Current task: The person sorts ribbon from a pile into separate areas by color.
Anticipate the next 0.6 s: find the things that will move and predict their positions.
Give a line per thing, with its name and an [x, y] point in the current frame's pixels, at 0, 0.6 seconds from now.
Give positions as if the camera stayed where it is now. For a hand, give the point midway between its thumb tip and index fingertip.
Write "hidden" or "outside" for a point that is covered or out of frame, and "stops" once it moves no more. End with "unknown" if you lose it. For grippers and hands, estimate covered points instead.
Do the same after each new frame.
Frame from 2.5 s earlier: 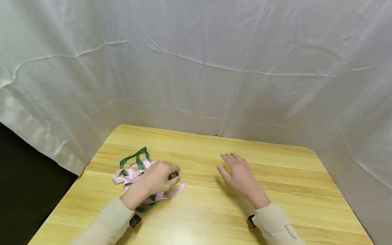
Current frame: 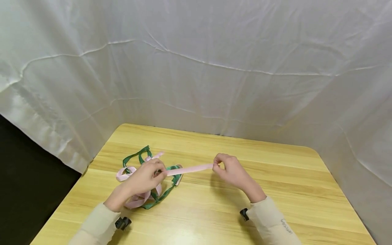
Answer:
pink ribbon: [175, 171] [183, 163]
left hand: [167, 175] [161, 165]
right hand: [216, 166] [230, 160]

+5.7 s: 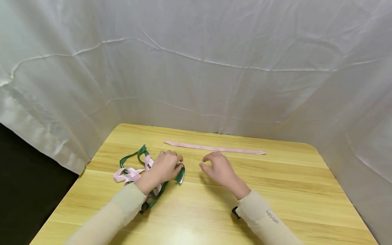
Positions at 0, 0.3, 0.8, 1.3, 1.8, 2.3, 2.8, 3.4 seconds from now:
pink ribbon: hidden [183, 178] [183, 167] [184, 167] [183, 166] [185, 164] [188, 163] [195, 160]
left hand: [184, 164] [184, 162] [184, 168] [182, 168] [180, 169] [178, 167] [177, 165] [176, 163]
right hand: [203, 164] [190, 170] [188, 163] [191, 168] [198, 165] [207, 163] [216, 162] [226, 160]

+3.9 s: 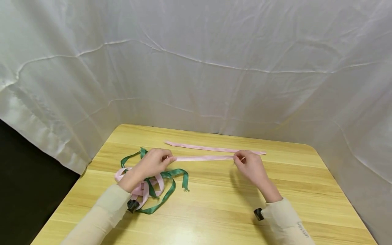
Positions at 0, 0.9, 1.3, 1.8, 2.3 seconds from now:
pink ribbon: [201, 159] [206, 156] [208, 154] stops
left hand: [175, 162] [170, 157] [167, 155] [164, 154] [161, 153]
right hand: [235, 158] [248, 154] [253, 154] [257, 153] [261, 153]

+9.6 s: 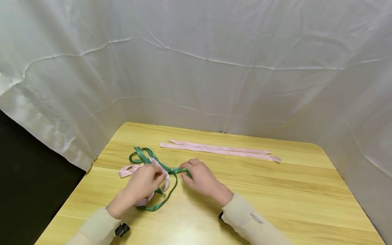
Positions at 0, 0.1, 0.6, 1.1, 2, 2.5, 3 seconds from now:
wide pink ribbon: [163, 183] [164, 184] [164, 178] [166, 178] [167, 170] [166, 169] [169, 167]
right hand: [182, 171] [178, 172] [167, 174] [167, 179] [168, 174] [178, 168] [188, 164]

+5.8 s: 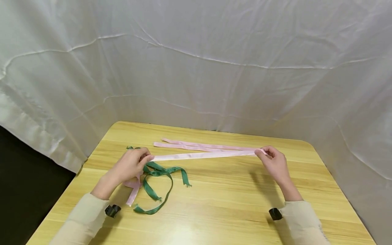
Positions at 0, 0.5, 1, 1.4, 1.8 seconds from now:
wide pink ribbon: [203, 156] [209, 156] [213, 155] stops
left hand: [153, 160] [151, 159] [152, 157] [151, 153] [151, 150]
right hand: [258, 152] [269, 152] [275, 154] [279, 155] [277, 157]

